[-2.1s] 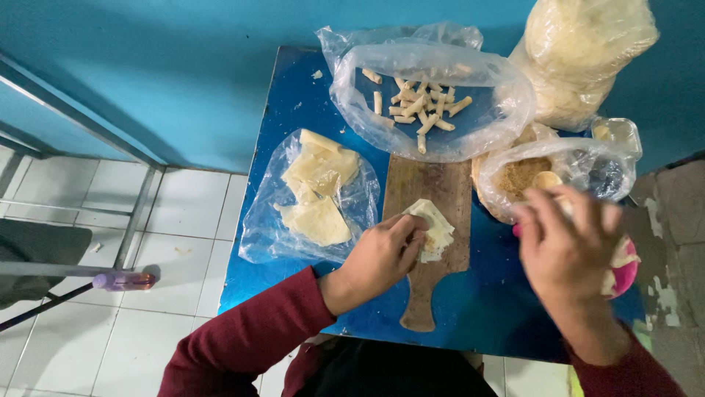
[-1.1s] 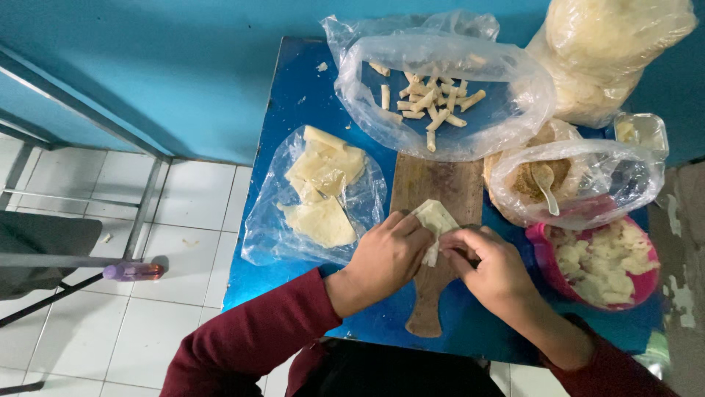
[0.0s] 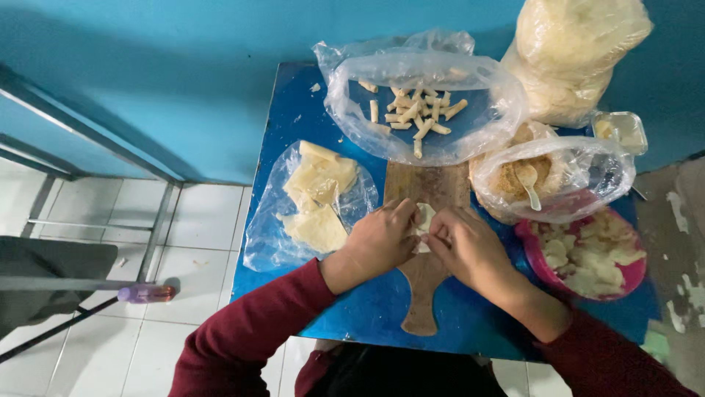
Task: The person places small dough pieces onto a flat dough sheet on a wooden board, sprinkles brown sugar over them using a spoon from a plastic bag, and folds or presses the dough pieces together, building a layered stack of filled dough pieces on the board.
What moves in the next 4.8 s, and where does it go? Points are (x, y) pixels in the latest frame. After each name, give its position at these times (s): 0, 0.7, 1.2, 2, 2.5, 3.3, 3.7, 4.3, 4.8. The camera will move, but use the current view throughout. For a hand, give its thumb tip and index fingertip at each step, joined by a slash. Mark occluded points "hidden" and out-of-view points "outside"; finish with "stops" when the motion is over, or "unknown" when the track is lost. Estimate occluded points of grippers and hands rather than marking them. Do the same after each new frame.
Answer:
white plastic spoon: (530, 185) (530, 185) (530, 185) (530, 185) (530, 185) (530, 183) (530, 183) (524, 169) (538, 165)
left hand: (418, 240)/(413, 222) (411, 245)/(411, 238) (409, 245)/(414, 234) (411, 232)/(413, 225) (406, 235)/(403, 217) (410, 232)/(407, 214) (407, 231)/(405, 212) (397, 225)/(389, 218) (398, 229)/(389, 221)
right hand: (428, 239)/(437, 233) (428, 244)/(429, 240) (425, 243)/(428, 239) (428, 235)/(424, 223) (430, 227)/(428, 209) (499, 172)/(513, 155) (509, 210)/(525, 189) (525, 182)/(532, 171) (559, 164)/(553, 165)

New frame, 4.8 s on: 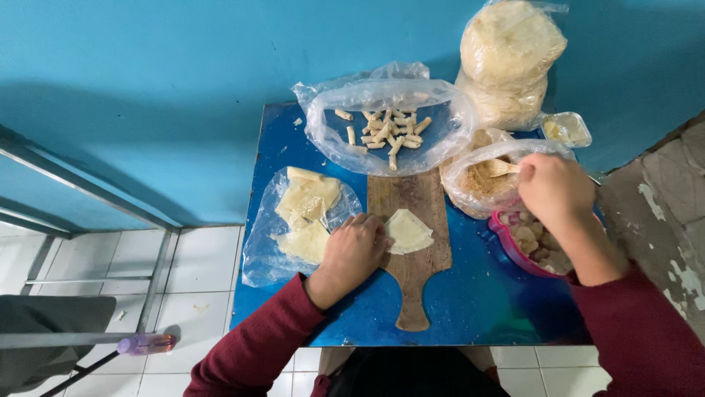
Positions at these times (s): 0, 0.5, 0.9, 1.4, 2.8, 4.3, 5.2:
white plastic spoon: (509, 169) (490, 205) (432, 232) (510, 186) (512, 177) stops
thin dough wrapper: (408, 233) (408, 233) (410, 232) (407, 230) (404, 222) (402, 217) (400, 213)
left hand: (389, 242)/(379, 235) (400, 243)/(391, 234) (401, 247)/(393, 229) (404, 246)/(399, 224) (407, 262)/(412, 249) (405, 250)/(405, 243) (403, 242)/(404, 232)
right hand: (527, 166)/(523, 168) (518, 206)/(515, 202) (458, 242)/(456, 231) (534, 203)/(537, 195) (426, 257)/(426, 243) (420, 245)/(419, 240) (421, 235)/(419, 230)

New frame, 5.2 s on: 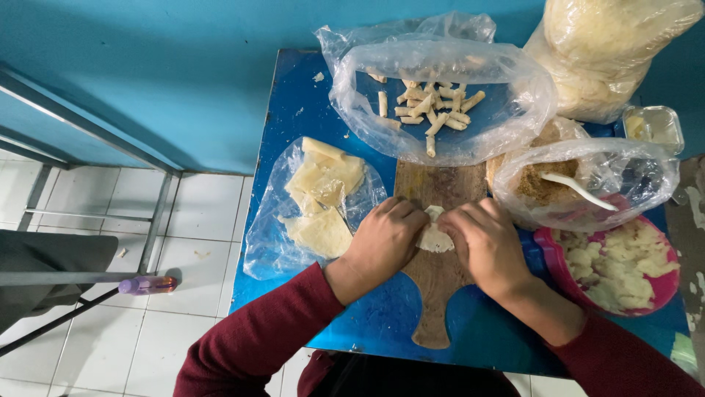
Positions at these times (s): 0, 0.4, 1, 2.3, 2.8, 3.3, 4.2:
thin dough wrapper: (433, 216) (432, 210) (429, 201) hidden hidden (435, 264) (439, 269)
thin dough wrapper: (435, 239) (435, 239) (435, 239) (435, 239) (449, 233) (437, 235) (437, 235)
left hand: (422, 232)/(425, 222) (420, 227)/(424, 216) (423, 224)/(417, 203) (418, 90)/(419, 80) (434, 236)/(433, 223) (428, 269)/(425, 258) (421, 267)/(427, 263)
right hand: (444, 228)/(443, 222) (444, 225)/(439, 214) (450, 205)/(434, 187) (575, 292)/(586, 265) (564, 299)/(576, 288) (560, 305)/(575, 290) (478, 282)/(447, 258)

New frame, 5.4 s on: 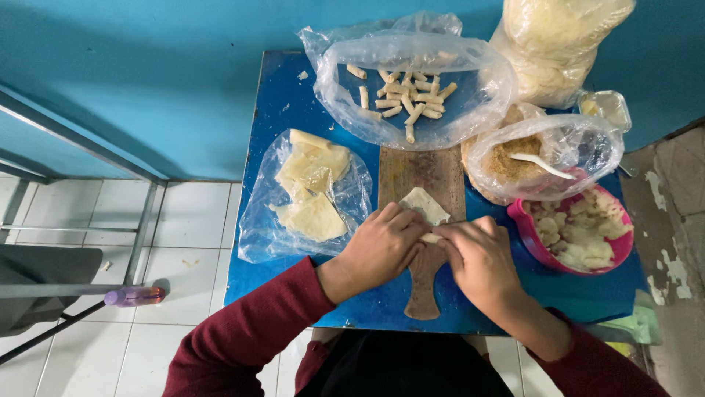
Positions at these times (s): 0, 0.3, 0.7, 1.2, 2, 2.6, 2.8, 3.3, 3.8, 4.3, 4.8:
white plastic spoon: (541, 163) (541, 163) (541, 163) (541, 163) (538, 155) (552, 168) (500, 195) (435, 214) (465, 205) (531, 165) (531, 165)
thin dough wrapper: (431, 238) (435, 237) (432, 243) (412, 116) (428, 116) stops
thin dough wrapper: (424, 206) (424, 206) (424, 206) (424, 206) (424, 206) (424, 206) (424, 206) (415, 217) stops
left hand: (419, 247)/(426, 229) (423, 244)/(425, 230) (425, 246)/(427, 239) (403, 129)/(400, 121) (404, 219)/(391, 210) (407, 217)/(398, 207) (403, 224)/(395, 208) (399, 215)/(393, 200) (404, 215)/(402, 201) (407, 215)/(408, 198) (414, 222)/(419, 201)
right hand: (443, 246)/(438, 230) (445, 245)/(446, 224) (446, 259)/(441, 247) (532, 191)/(540, 174) (555, 148)/(551, 147) (592, 167)/(579, 167) (540, 193)/(529, 188) (473, 226)/(459, 214) (508, 213)/(502, 203) (527, 190)/(538, 166) (440, 226)/(445, 221)

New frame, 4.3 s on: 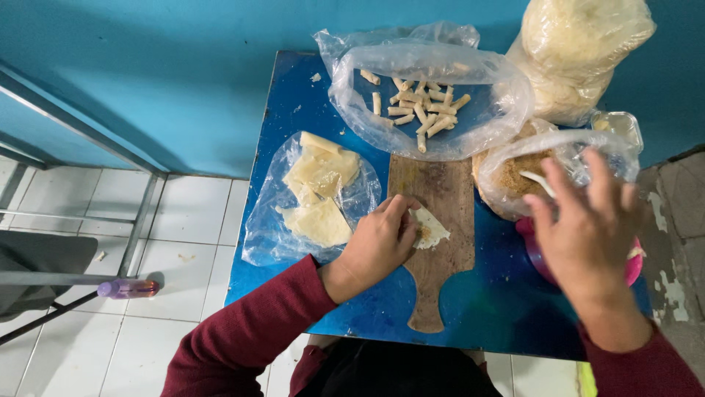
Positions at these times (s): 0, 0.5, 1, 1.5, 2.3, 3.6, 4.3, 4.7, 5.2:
thin dough wrapper: (428, 229) (425, 227) (423, 223) (419, 222) (420, 213) (420, 207) (419, 205) (415, 199) (424, 210)
left hand: (412, 223)/(414, 207) (419, 231)/(425, 210) (418, 237)/(425, 215) (411, 248)/(420, 232) (418, 233)/(411, 226) (407, 231)/(413, 219) (408, 221)/(413, 211) (405, 214)/(411, 196) (411, 214)/(415, 201)
right hand: (534, 206)/(547, 183) (444, 236)/(449, 231) (436, 238)/(441, 223) (438, 246)/(435, 232) (430, 235)/(436, 230) (429, 230)/(427, 222) (437, 219)/(426, 206) (437, 219)/(421, 196) (436, 199)/(435, 179)

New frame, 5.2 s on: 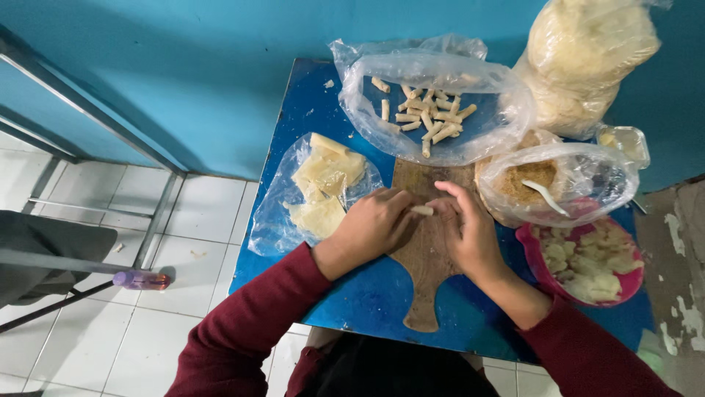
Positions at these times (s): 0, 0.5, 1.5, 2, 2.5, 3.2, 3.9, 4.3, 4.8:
small stack of dough wrappers: (319, 216) (342, 212) (391, 203) (441, 203) (437, 211) (431, 233) (408, 209) (372, 180) (397, 192)
thin dough wrapper: hidden hidden hidden hidden hidden hidden (469, 206) (428, 219) (436, 217)
left hand: (414, 218)/(418, 205) (421, 141)/(413, 97) (380, 193)/(370, 192) (424, 205)/(432, 177) (431, 228)/(426, 178) (425, 262)/(424, 203) (402, 227)/(404, 193) (373, 205)/(362, 174) (392, 213)/(389, 181)
right hand: (439, 205)/(439, 186) (447, 196)/(448, 177) (441, 218)/(448, 205) (438, 224)/(447, 212) (459, 214)/(455, 204) (440, 253)/(446, 224) (490, 207)/(488, 199) (451, 215)/(448, 209) (448, 212)/(456, 197)

